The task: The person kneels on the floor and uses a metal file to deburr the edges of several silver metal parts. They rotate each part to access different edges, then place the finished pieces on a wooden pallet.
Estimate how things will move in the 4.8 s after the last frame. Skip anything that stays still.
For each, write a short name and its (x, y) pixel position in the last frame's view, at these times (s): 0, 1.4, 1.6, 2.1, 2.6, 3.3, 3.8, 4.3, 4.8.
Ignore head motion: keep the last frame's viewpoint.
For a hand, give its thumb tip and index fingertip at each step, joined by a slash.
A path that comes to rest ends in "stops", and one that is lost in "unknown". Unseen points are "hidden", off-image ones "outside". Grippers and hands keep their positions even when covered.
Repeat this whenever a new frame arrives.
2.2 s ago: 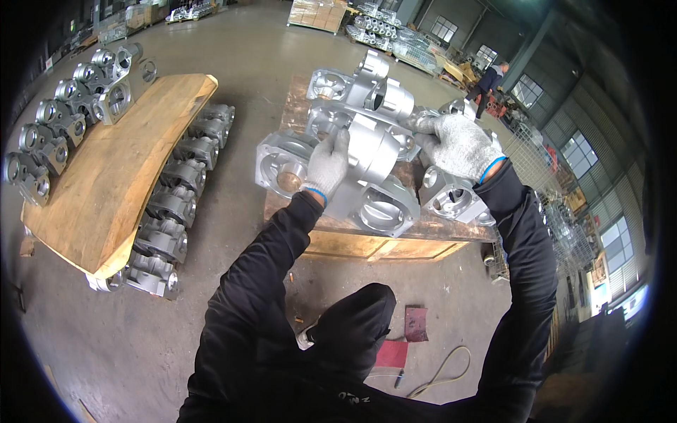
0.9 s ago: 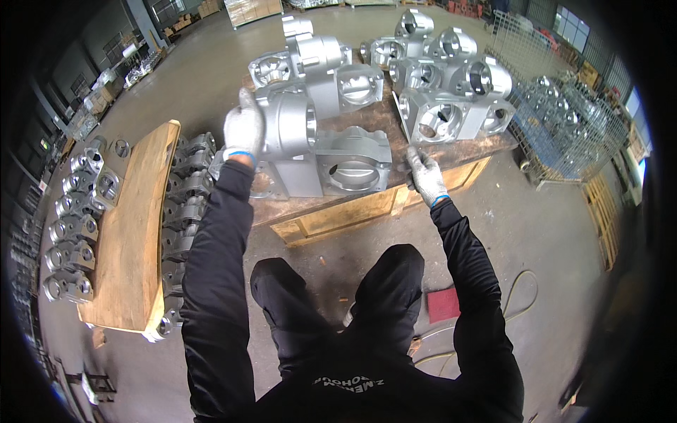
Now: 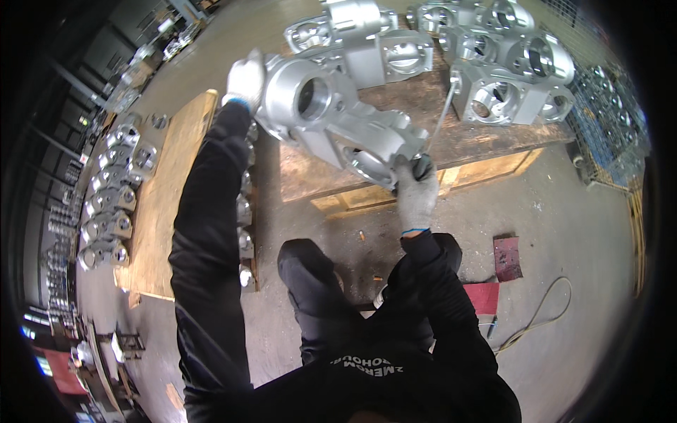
silver metal gearbox housing: (333, 125) (306, 178) (302, 179) (295, 184) (285, 186) (281, 187) (280, 194) stops
metal file with green-black handle: (435, 132) (397, 226) (388, 216) (388, 198) (389, 222) (393, 205) (405, 231) (413, 219) (410, 212)
left hand: (256, 50)/(257, 61) (230, 228)/(234, 219) (227, 232)/(237, 224) (223, 238)/(232, 227) (220, 240)/(228, 228) (215, 241)/(225, 230) stops
right hand: (398, 157)/(405, 164) (399, 247)/(403, 222) (394, 250)/(399, 221) (391, 247)/(396, 224) (393, 252)/(398, 220) (401, 238)/(395, 218) (416, 262)/(414, 242) (439, 254)/(432, 226) (439, 248)/(429, 218)

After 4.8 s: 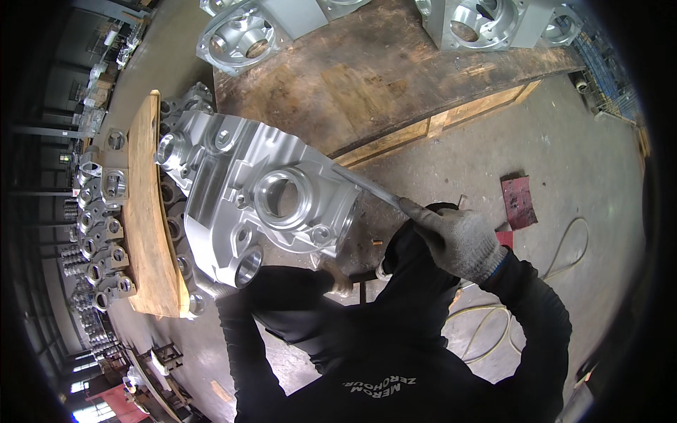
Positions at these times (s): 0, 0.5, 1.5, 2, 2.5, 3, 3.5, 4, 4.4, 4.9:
silver metal gearbox housing: (246, 187) (245, 185) (243, 178) (244, 175) (264, 165) (266, 168) (257, 171) (259, 172) (241, 184) (232, 192)
metal file with green-black handle: (385, 196) (392, 204) (368, 200) (366, 197) (389, 147) (178, 109) (180, 99) (155, 150) (158, 142) (150, 161)
left hand: (191, 262)/(198, 246) (191, 262)/(197, 244) (192, 255)/(196, 239) (192, 255)/(197, 239) (205, 250)/(210, 236) (221, 248)/(234, 242) (232, 246)/(240, 253) (236, 240)/(244, 247) (229, 241)/(243, 249) (235, 246)/(243, 258)
right hand: (431, 237)/(411, 203) (422, 237)/(407, 209) (377, 230)/(376, 199) (369, 231)/(370, 209) (377, 233)/(403, 165) (179, 96)/(184, 93) (185, 91)/(179, 94) (152, 147)/(161, 139) (156, 136)/(164, 130) (148, 156)/(156, 148)

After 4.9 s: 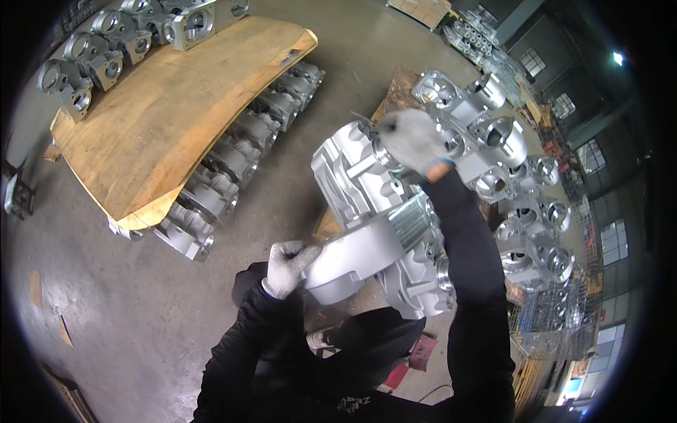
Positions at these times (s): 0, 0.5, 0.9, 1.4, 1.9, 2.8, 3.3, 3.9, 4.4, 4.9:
silver metal gearbox housing: (381, 224) (378, 225) (375, 229) (370, 236) (368, 240) (382, 220) stops
metal file with green-black handle: (368, 122) (372, 124) (339, 126) (330, 139) (312, 147) (372, 138) (404, 134) (418, 154) (420, 159) (420, 161)
left hand: (317, 250)/(312, 265) (321, 248)/(318, 263) (325, 245)/(322, 262) (327, 246)/(324, 261) (327, 246)/(323, 263) (294, 241)/(285, 253) (297, 240)/(290, 255) (295, 235)/(289, 257) (301, 235)/(290, 249) (298, 233)/(296, 255)
right hand: (385, 127)/(386, 128) (383, 128)/(384, 125) (355, 128)/(354, 126) (340, 145)/(350, 143) (318, 162)/(325, 163) (410, 124)/(416, 125) (413, 140)/(420, 143) (426, 162)/(430, 166) (430, 164)/(433, 168) (429, 175)/(434, 180)

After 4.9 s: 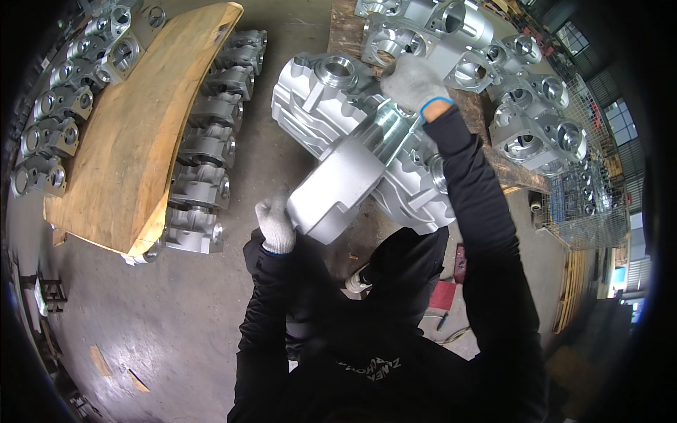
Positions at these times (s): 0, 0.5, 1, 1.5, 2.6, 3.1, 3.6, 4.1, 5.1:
silver metal gearbox housing: (358, 145) (359, 144) (363, 141) (366, 145) (372, 149) (366, 146) stops
metal file with green-black handle: (373, 69) (375, 66) (406, 81) (424, 99) (458, 148) (455, 145) (460, 154) (452, 161) (462, 189)
left hand: (284, 185)/(290, 207) (280, 185)/(288, 206) (278, 189)/(282, 209) (277, 186)/(280, 205) (285, 194)/(277, 181) (265, 192)/(267, 187) (252, 188)/(268, 188) (249, 186)/(267, 179) (241, 175)/(254, 168)
right hand: (389, 78)/(398, 81) (392, 70)/(394, 65) (416, 73)/(423, 71) (433, 102)/(436, 102) (463, 151)/(459, 153) (463, 157)/(461, 154) (465, 170)/(461, 166) (460, 181)/(457, 175) (466, 198)/(461, 192)

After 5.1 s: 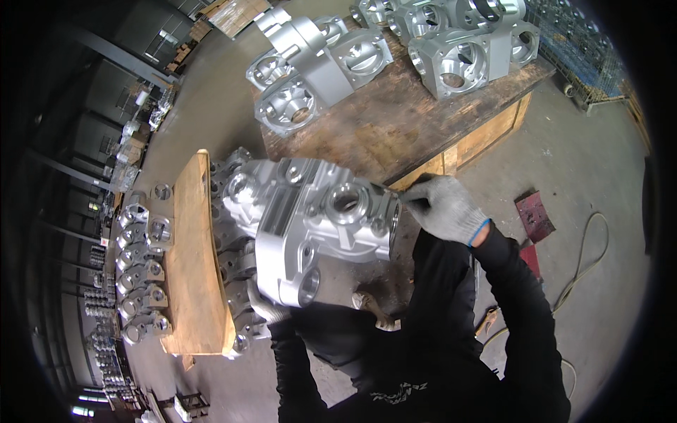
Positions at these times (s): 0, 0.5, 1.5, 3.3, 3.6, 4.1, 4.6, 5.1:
silver metal gearbox housing: (301, 217) (295, 177) (301, 150) (338, 149) stops
metal file with green-black handle: (396, 192) (434, 170) (455, 182) (444, 104) (416, 218) (330, 235) (329, 225) (359, 236)
left hand: (249, 281)/(257, 271) (219, 194)/(217, 179) (224, 106)/(218, 111) (269, 214)/(272, 207) (310, 251)/(309, 242) (319, 224)/(335, 227) (323, 210)/(346, 220) (342, 205)/(353, 215)
right hand: (404, 199)/(402, 193) (449, 195)/(444, 183) (460, 217)/(456, 200) (448, 93)/(451, 93) (410, 244)/(412, 230) (343, 258)/(339, 243) (341, 255)/(337, 233) (361, 262)/(361, 240)

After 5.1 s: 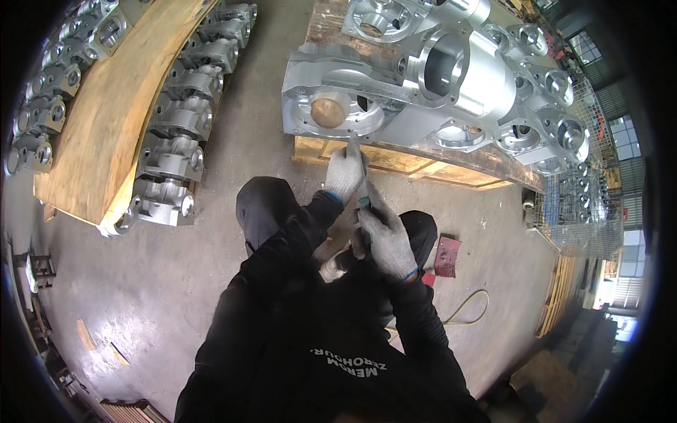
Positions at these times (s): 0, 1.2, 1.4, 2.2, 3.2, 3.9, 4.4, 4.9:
silver metal gearbox housing: (407, 100) (407, 100) (407, 100) (407, 100) (407, 100) (407, 100) (409, 97) (385, 71)
metal file with green-black handle: (360, 178) (353, 148) (350, 136) (353, 136) (368, 141) (359, 165) (349, 190) (326, 108)
left hand: (362, 136)/(353, 151) (346, 125)/(352, 147) (338, 117)/(339, 141) (347, 117)/(358, 138) (357, 120)/(367, 142) (360, 98)/(348, 84) (465, 8)/outside outside
right hand: (362, 208)/(363, 184) (377, 188)/(372, 165) (370, 159)/(362, 140) (390, 153)/(383, 142) (390, 170)/(384, 154) (365, 197)/(371, 173) (355, 218)/(359, 211) (313, 134)/(300, 139)

